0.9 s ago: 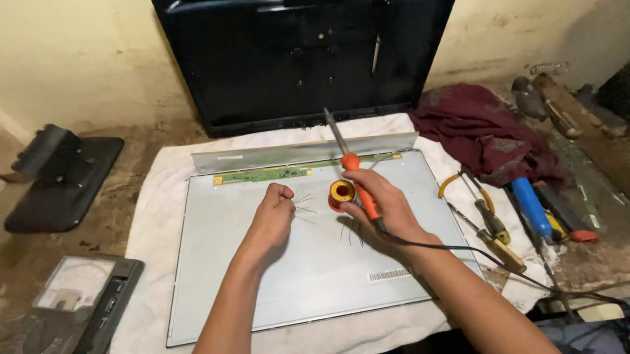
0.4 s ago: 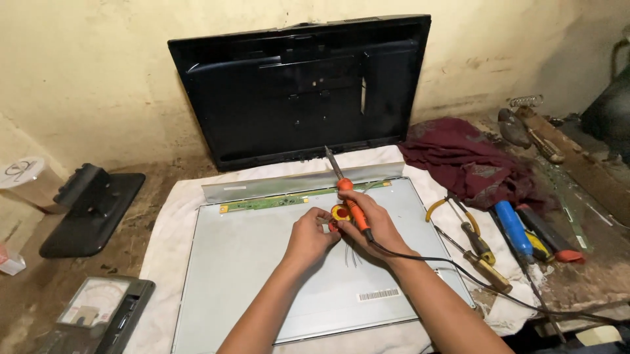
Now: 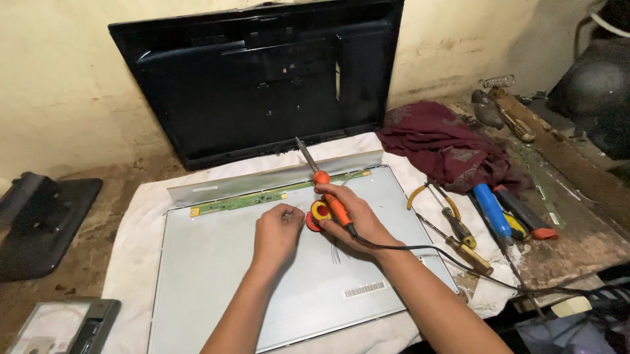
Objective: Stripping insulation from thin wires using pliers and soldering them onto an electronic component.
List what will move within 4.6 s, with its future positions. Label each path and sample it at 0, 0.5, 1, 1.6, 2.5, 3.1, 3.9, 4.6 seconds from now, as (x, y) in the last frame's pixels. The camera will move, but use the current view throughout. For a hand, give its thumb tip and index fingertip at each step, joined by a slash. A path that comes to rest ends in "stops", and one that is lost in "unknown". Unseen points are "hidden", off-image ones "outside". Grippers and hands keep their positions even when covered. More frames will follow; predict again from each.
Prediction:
orange soldering iron: (323, 182) (308, 195) (309, 186) (314, 187) (398, 200) (404, 222) (396, 229) (394, 228)
red solder spool: (319, 215) (308, 219) (315, 218) (307, 210) (308, 205) stops
bunch of short thin wires: (280, 216) (283, 210) (288, 213) (280, 206) (307, 231) (318, 232) stops
left hand: (301, 218)/(305, 216) (297, 206)/(300, 205) (312, 212)/(314, 211) (280, 233)/(280, 201) (301, 229)/(302, 232) (313, 231)/(311, 243) stops
right hand: (319, 223)/(316, 187) (308, 230)/(303, 206) (306, 229)/(305, 195) (320, 224)/(307, 194) (424, 207)/(408, 196) (430, 220)/(418, 219) (419, 222)/(408, 222) (418, 222)/(405, 222)

